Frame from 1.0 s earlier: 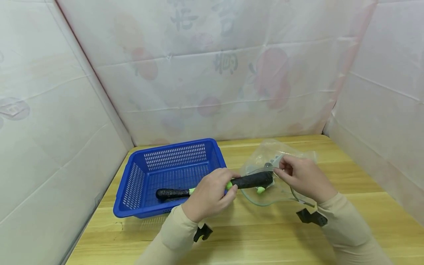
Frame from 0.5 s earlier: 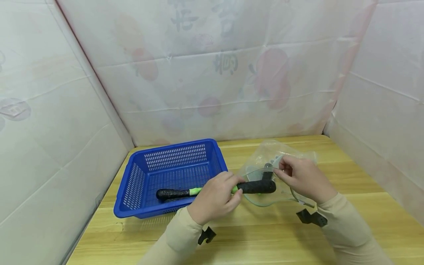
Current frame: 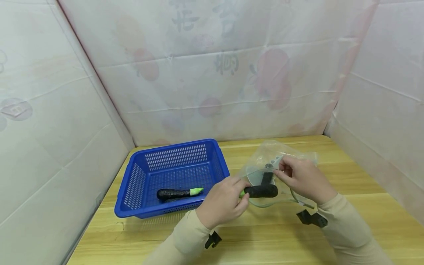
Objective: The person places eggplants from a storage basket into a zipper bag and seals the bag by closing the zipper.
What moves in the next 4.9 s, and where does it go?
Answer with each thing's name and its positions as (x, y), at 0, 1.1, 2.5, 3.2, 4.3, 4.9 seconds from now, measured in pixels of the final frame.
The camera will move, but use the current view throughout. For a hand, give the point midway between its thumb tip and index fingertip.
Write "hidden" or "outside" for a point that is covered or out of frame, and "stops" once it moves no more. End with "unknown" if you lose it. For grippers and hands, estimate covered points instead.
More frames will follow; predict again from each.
dark eggplant with green stem: (259, 191) (265, 195) (271, 192) (270, 187) (266, 185) (266, 184)
left hand: (257, 192) (267, 199) (271, 200) (271, 198) (265, 196) (260, 194)

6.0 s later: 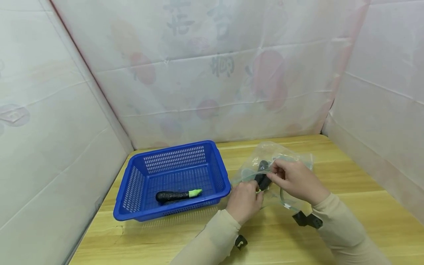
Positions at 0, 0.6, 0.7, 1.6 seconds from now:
left hand: (267, 193) (268, 192) (267, 191) (243, 176)

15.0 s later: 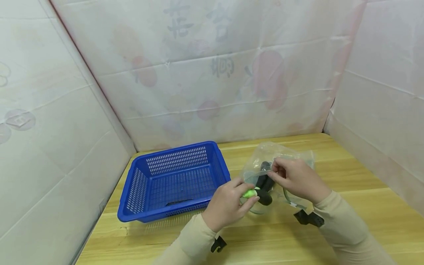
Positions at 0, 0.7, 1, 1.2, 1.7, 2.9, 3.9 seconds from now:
dark eggplant with green stem: (258, 196) (265, 200) (267, 201) (267, 200) (269, 197) (268, 186) (266, 187)
left hand: (264, 194) (271, 202) (273, 206) (274, 208) (272, 206) (269, 193) (263, 195)

